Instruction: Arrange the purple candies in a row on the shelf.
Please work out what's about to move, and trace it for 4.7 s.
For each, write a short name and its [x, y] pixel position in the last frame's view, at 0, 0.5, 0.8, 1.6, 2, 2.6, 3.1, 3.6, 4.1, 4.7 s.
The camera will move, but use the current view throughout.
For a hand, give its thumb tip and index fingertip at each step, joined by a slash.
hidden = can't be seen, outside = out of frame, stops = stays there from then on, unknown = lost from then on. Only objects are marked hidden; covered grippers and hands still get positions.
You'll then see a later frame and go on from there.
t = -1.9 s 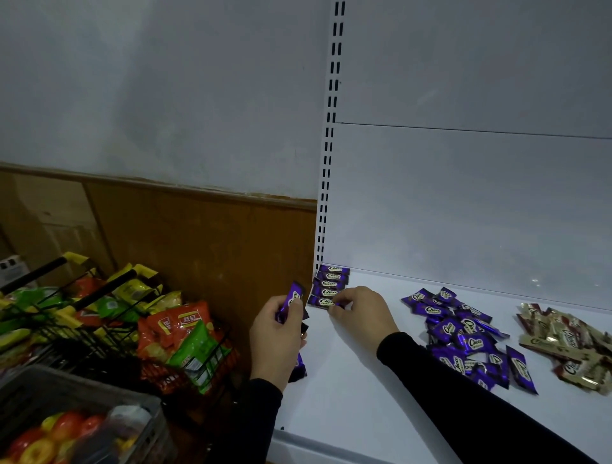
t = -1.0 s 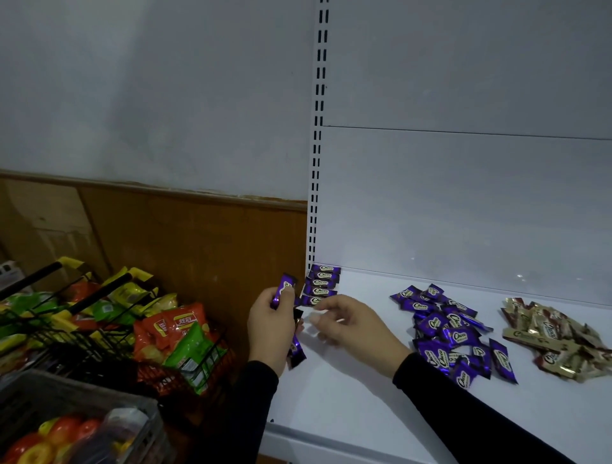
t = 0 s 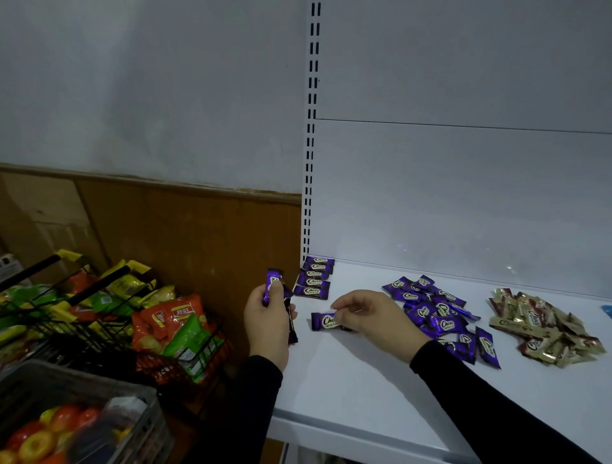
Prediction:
purple candy packet: [327, 321] [318, 323] [306, 308] hidden hidden [306, 302] stops
purple candy packet: hidden hidden hidden [296, 311] [314, 310] [309, 332] [299, 315] [299, 312] stops
bunch of purple candies: [275, 291] [269, 292] [266, 292] [275, 289] [271, 288] [260, 289] [257, 289] [257, 289] [258, 289] [266, 299]
left hand: [275, 279]/[280, 281] [266, 278]/[273, 281] [266, 278]/[272, 281] [277, 278]/[285, 280] [273, 278]/[278, 280] [261, 277]/[266, 277] [257, 277]/[262, 278] [258, 277]/[264, 279] [259, 277]/[264, 277] [268, 290]/[280, 291]
right hand: [336, 314]/[333, 311] [330, 322]/[326, 324] [316, 309]/[313, 311] [296, 322]/[299, 299] [323, 317]/[318, 312] [320, 333]/[315, 328] [308, 315]/[306, 317] [307, 311]/[306, 312] [308, 309]/[308, 312] [291, 351]/[291, 340]

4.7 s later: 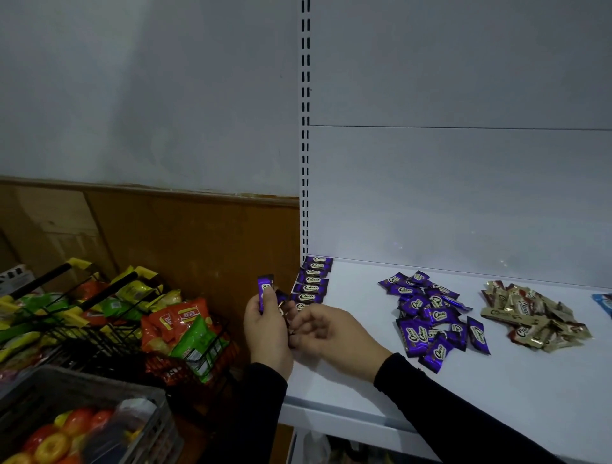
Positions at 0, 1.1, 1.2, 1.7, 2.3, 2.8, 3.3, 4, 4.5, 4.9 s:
purple candy packet: [290, 323] [320, 348] [313, 343] [293, 319] [292, 319] hidden hidden [299, 321] stops
purple candy packet: hidden hidden hidden hidden hidden [294, 320] [329, 323] [308, 351] [291, 337] [292, 332]
bunch of purple candies: [267, 295] [264, 317] [261, 318] [256, 318] [256, 318] [279, 330] [285, 330] [260, 327] stops
left hand: [268, 286]/[280, 287] [267, 307]/[261, 298] [262, 307]/[257, 300] [256, 308]/[255, 302] [255, 308]/[253, 302] [305, 318]/[302, 316] [299, 320]/[300, 316] [265, 311]/[265, 305] [257, 320]/[259, 307] [258, 322]/[257, 306]
right hand: [290, 341]/[290, 331] [328, 348]/[327, 342] [320, 342]/[320, 338] [302, 320]/[308, 329] [301, 319]/[305, 325] [313, 318]/[305, 308] [337, 321]/[333, 315] [318, 342]/[319, 337] [297, 337]/[298, 334] [300, 330]/[301, 327]

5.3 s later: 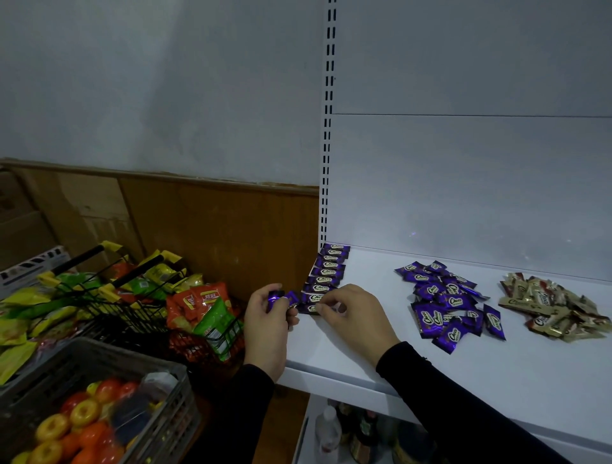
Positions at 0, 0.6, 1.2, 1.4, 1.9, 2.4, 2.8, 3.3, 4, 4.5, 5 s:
purple candy packet: hidden [327, 304] [322, 338] [319, 338] [310, 333] [305, 320] stops
purple candy packet: hidden [292, 309] [283, 307] [281, 306] [274, 303] [265, 302] [275, 297] [317, 315] [316, 337] [306, 334] [304, 332]
left hand: [283, 296]/[281, 282] [295, 295]/[303, 284] [281, 295]/[285, 280] [281, 296]/[284, 282] [274, 295]/[274, 280] [263, 295]/[263, 282] [282, 304]/[280, 281] [304, 313]/[305, 305] [311, 341]/[300, 316] [316, 357]/[286, 313] [312, 360]/[280, 315]
right hand: [318, 302]/[319, 299] [340, 308]/[337, 301] [343, 336]/[336, 327] [325, 341]/[323, 332] [321, 333]/[314, 325] [313, 319]/[313, 316] [316, 312]/[315, 309] [332, 307]/[328, 303] [321, 342]/[321, 325] [314, 335]/[312, 325] [314, 332]/[311, 325]

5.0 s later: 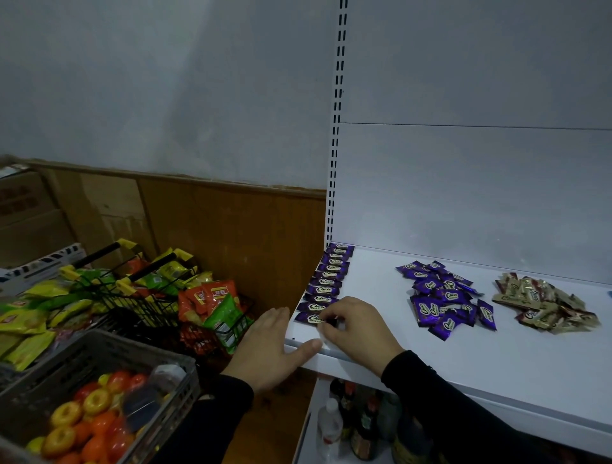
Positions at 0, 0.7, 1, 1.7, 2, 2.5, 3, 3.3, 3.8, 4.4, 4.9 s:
bunch of purple candies: hidden hidden hidden [452, 310] [452, 316] [421, 302] [422, 302] [426, 302] [428, 303] [421, 294] [367, 280]
purple candy packet: hidden hidden hidden hidden hidden hidden hidden [479, 333] [485, 339] [468, 316] [417, 328]
left hand: [319, 339]/[289, 304] [319, 328]/[289, 289] [371, 304]/[354, 267] [473, 329]/[443, 296] [474, 328]/[448, 308] [437, 299]/[423, 295] [439, 294]/[420, 291] [444, 296]/[427, 297] [447, 290]/[427, 297] [437, 286]/[424, 282] [377, 268]/[362, 259]
right hand: [320, 317]/[317, 311] [322, 309]/[322, 300] [398, 297]/[397, 287] [479, 322]/[469, 325] [474, 324]/[463, 308] [468, 316]/[465, 290] [459, 324]/[468, 320] [470, 328]/[468, 315] [458, 326]/[461, 318] [456, 287]/[446, 300] [433, 340]/[426, 333]

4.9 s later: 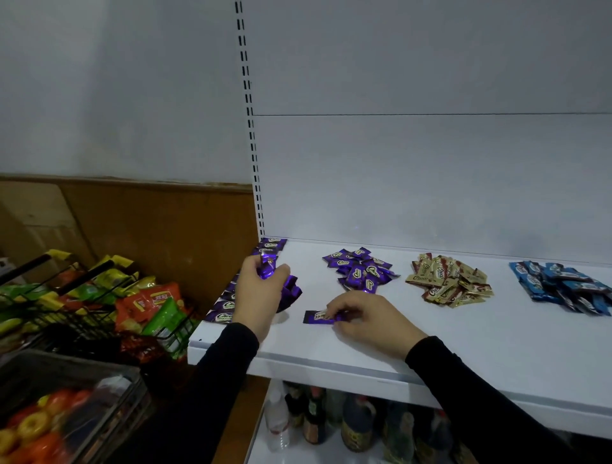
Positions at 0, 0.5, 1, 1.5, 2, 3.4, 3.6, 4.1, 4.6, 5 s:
bunch of purple candies: [274, 275] [179, 297] [148, 312] [126, 322] [128, 324] [275, 271] [268, 260] [252, 239] [244, 240] [234, 234]
purple candy packet: [321, 317] [314, 316] [307, 317] [220, 325] [216, 331] hidden hidden hidden hidden [223, 338]
purple candy packet: hidden hidden hidden hidden hidden [301, 283] [317, 268] [299, 281] [300, 284] [295, 257]
left hand: [283, 261]/[270, 253] [189, 279]/[172, 273] [160, 294]/[143, 290] [138, 302]/[117, 297] [139, 305]/[125, 303] [287, 270]/[280, 262] [277, 260]/[270, 248] [260, 235]/[254, 226] [252, 235]/[246, 224] [244, 233]/[237, 222]
right hand: [337, 326]/[328, 320] [312, 324]/[319, 324] [307, 322]/[298, 318] [214, 334]/[213, 326] [214, 333]/[213, 331] [311, 288]/[308, 281] [329, 271]/[321, 267] [317, 287]/[303, 286] [313, 282]/[300, 283] [302, 256]/[302, 261]

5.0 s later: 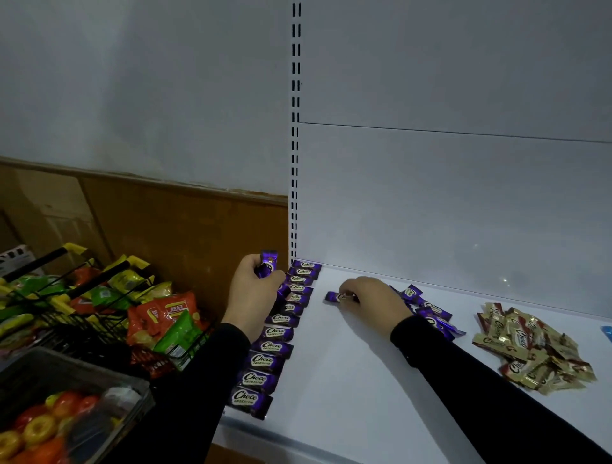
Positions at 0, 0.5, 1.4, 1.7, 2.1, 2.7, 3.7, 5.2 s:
bunch of purple candies: [270, 270] [264, 265] [291, 274] [306, 279] [289, 278] [267, 274] [270, 276] [273, 292]
purple candy packet: [337, 298] [334, 275] [336, 271] stops
purple candy packet: hidden hidden hidden [322, 296] [339, 291] [334, 283] [333, 277] [331, 277]
left hand: [281, 269]/[275, 257] [274, 262]/[265, 248] [300, 273]/[296, 263] [321, 283]/[316, 275] [303, 279]/[289, 264] [278, 275]/[271, 263] [281, 276]/[277, 265] [289, 287]/[291, 279]
right hand: [345, 296]/[343, 301] [342, 272]/[341, 275] [320, 269]/[323, 269] [324, 297]/[328, 290] [352, 293]/[346, 293] [342, 281]/[346, 281] [342, 278]/[343, 280] [340, 288]/[336, 288]

